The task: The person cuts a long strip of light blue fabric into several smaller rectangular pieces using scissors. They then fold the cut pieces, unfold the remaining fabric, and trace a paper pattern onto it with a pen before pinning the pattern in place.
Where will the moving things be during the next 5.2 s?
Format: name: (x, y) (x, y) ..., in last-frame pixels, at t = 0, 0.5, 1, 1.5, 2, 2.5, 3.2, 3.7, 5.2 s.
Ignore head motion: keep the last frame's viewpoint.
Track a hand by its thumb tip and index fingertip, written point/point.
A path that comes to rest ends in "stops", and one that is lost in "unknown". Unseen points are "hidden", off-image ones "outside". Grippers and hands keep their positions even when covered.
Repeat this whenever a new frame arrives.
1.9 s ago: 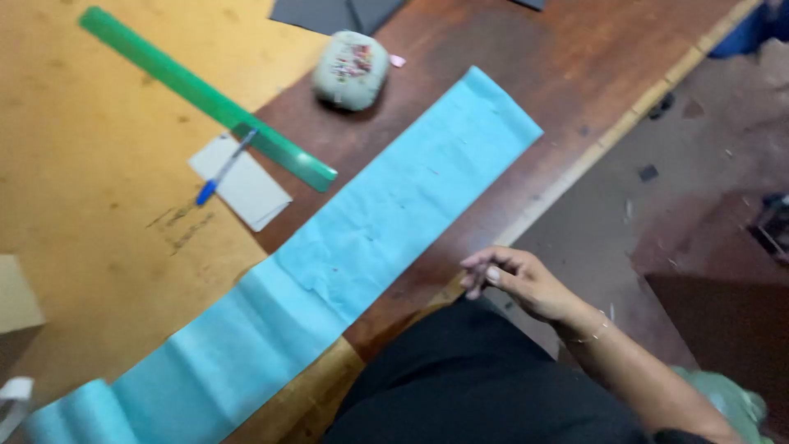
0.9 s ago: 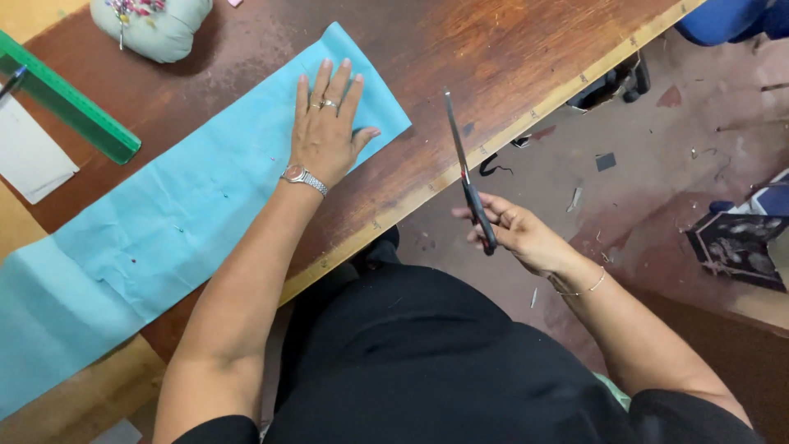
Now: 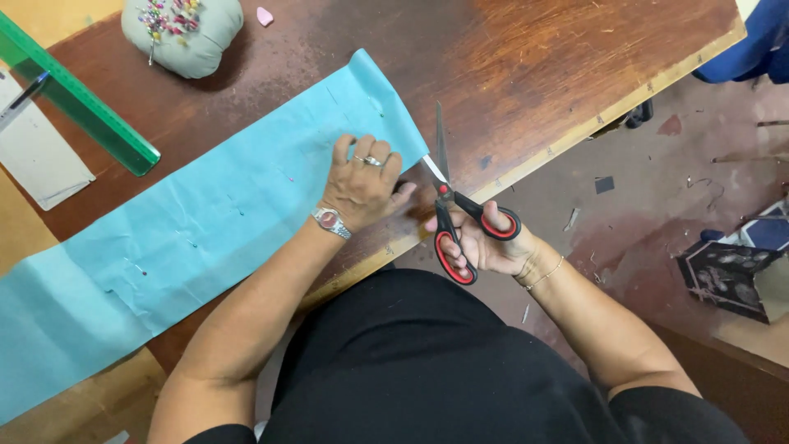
black and red scissors: (449, 197) (439, 190) (434, 169) (430, 151) (414, 123) (474, 145) (426, 235) (417, 219) (381, 178)
long light blue fabric strip: (191, 241) (194, 240) (197, 237) (203, 235) (201, 234) (204, 236) (213, 245) stops
left hand: (411, 183)/(393, 162) (401, 159)/(395, 172) (401, 162)/(394, 176) (403, 161)/(391, 171) (399, 158)/(393, 171) (416, 173)/(398, 155) (356, 186)/(331, 107) (352, 186)/(321, 101) (352, 187)/(316, 100)
right hand: (494, 197)/(430, 227) (469, 195)/(432, 225) (468, 167)/(420, 205) (450, 142)/(420, 179) (426, 124)/(416, 152) (482, 168)/(446, 173) (419, 261)/(427, 260) (406, 249)/(424, 247) (367, 205)/(395, 208)

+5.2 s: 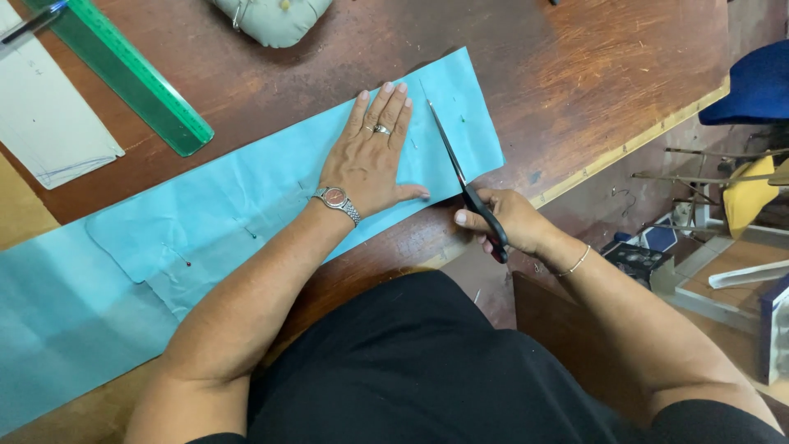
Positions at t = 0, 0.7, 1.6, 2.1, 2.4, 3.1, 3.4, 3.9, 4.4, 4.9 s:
black and red scissors: (467, 190) (455, 159) (456, 268) (436, 260) (435, 259) (415, 219) (411, 210) (403, 183) (438, 246) (419, 290)
long light blue fabric strip: (234, 228) (234, 228) (234, 228) (234, 228) (234, 228) (234, 228) (234, 228) (234, 228) (174, 253) (167, 251)
left hand: (429, 194)/(410, 99) (430, 200)/(407, 102) (385, 217)/(358, 129) (385, 217)/(357, 127) (385, 218)/(356, 126) (384, 220)/(352, 127) (383, 220)/(351, 126) (381, 223)/(349, 130) (359, 205)/(319, 129) (323, 243)/(288, 163)
right hand: (453, 217)/(474, 221) (442, 188)/(460, 195) (454, 303)/(462, 302) (420, 292)/(433, 289) (422, 292)/(436, 289) (401, 250)/(424, 251) (398, 238)/(421, 242) (386, 214)/(408, 220) (438, 285)/(449, 279) (421, 326)/(428, 316)

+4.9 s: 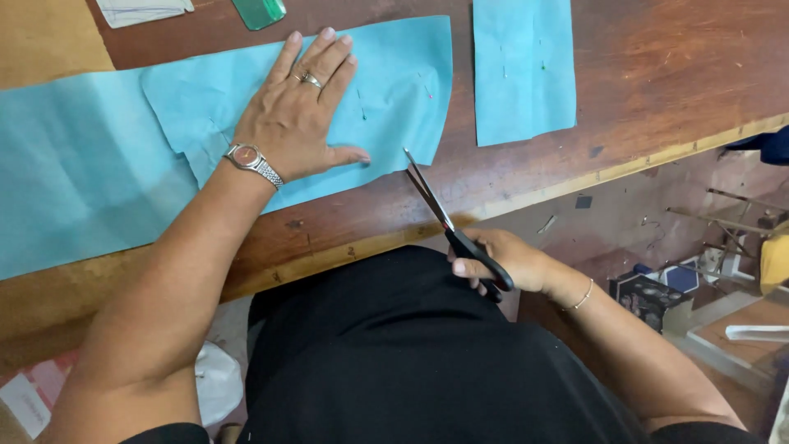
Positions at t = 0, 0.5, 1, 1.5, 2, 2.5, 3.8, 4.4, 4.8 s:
black and red scissors: (454, 233) (431, 268) (422, 231) (421, 221) (418, 218) (417, 224) (403, 162) (390, 131) (417, 260)
long light blue fabric strip: (203, 146) (163, 146) (146, 157) (146, 157) (146, 157) (146, 157) (146, 157) (146, 157) (106, 166)
left hand: (367, 160)/(353, 59) (363, 156)/(358, 60) (362, 158)/(357, 60) (362, 158)/(358, 58) (361, 159)/(356, 57) (360, 158)/(369, 69) (356, 166)/(357, 58) (356, 167)/(353, 56) (292, 176)/(272, 78)
right hand: (450, 268)/(456, 264) (422, 305)/(420, 300) (408, 259)/(410, 254) (398, 253)/(415, 250) (397, 250)/(419, 253) (404, 257)/(417, 259) (375, 191)/(408, 202) (362, 159)/(397, 174) (406, 301)/(409, 298)

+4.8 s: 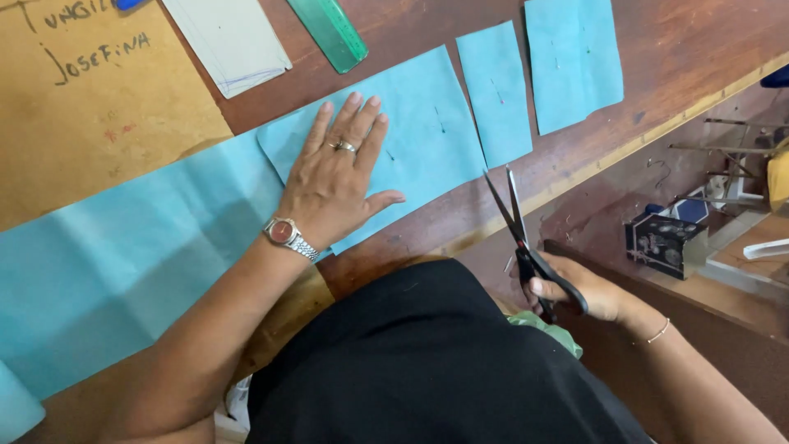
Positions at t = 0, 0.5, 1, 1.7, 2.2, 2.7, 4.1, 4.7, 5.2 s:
black and red scissors: (523, 250) (467, 244) (457, 240) (454, 219) (446, 208) (437, 190) (444, 275) (405, 272) (404, 272)
long light blue fabric strip: (222, 220) (219, 222) (219, 222) (219, 222) (219, 222) (219, 222) (177, 245) (110, 267) (110, 267)
left hand: (404, 198)/(387, 117) (394, 211)/(380, 127) (394, 211)/(380, 127) (395, 219)/(384, 129) (395, 220)/(385, 130) (396, 221)/(384, 129) (344, 230)/(315, 143) (340, 236)/(301, 147) (341, 235)/(299, 147)
right hand: (529, 288)/(517, 284) (459, 280)/(462, 270) (445, 276)/(460, 272) (450, 252)/(463, 254) (433, 243)/(457, 241) (419, 221)/(444, 225) (449, 314)/(450, 299) (388, 306)/(413, 303) (390, 309)/(408, 301)

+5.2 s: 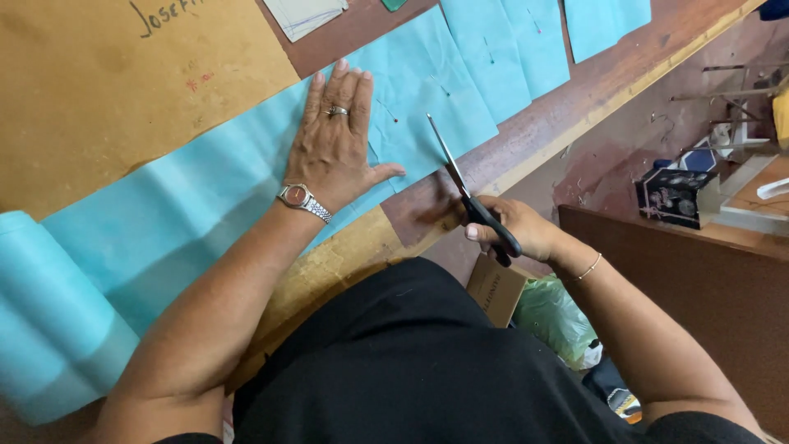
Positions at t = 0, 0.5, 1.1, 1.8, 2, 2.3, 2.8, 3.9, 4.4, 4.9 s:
black and red scissors: (469, 200) (467, 198) (448, 164) (430, 130) (441, 141) (500, 245) (432, 241) (402, 208) (392, 192) (376, 174)
long light blue fabric strip: (216, 207) (216, 207) (216, 207) (216, 207) (216, 207) (186, 226) (148, 238) stops
left hand: (404, 174)/(370, 79) (404, 174)/(370, 77) (403, 174)/(367, 76) (401, 172)/(364, 75) (402, 173)/(363, 75) (391, 187)/(356, 96) (370, 195)/(335, 103) (370, 197)/(321, 91) (373, 198)/(316, 89) (371, 198)/(310, 88)
right hand: (462, 233)/(474, 230) (459, 233)/(473, 229) (440, 198)/(458, 198) (414, 168)/(453, 170) (434, 177)/(459, 182) (504, 279)/(498, 277) (425, 276)/(434, 272) (397, 245)/(419, 245) (386, 228)/(399, 223) (368, 212)/(391, 219)

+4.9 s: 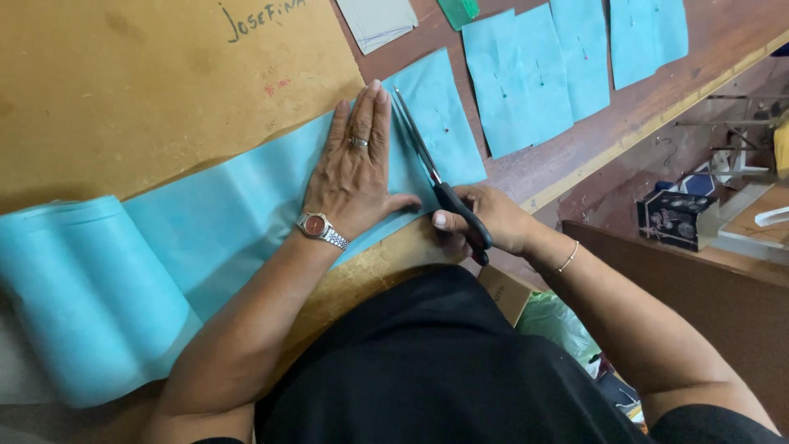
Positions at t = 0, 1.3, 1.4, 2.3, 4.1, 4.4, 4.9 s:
black and red scissors: (439, 184) outside outside stops
light blue fabric rectangle: hidden (449, 104) (449, 104) (480, 149) (503, 104) (493, 109) (575, 149)
left hand: (422, 206)/(386, 99) (432, 203)/(419, 138) (433, 188)/(424, 148) (470, 122)/(460, 99) (492, 70)/(493, 39) (477, 54)/(478, 31) (562, 85)/(565, 75)
right hand: (431, 220)/(446, 228) (291, 24)/outside outside (518, 94)/(518, 99) outside (560, 83)/(569, 82) (546, 90)/(551, 89)

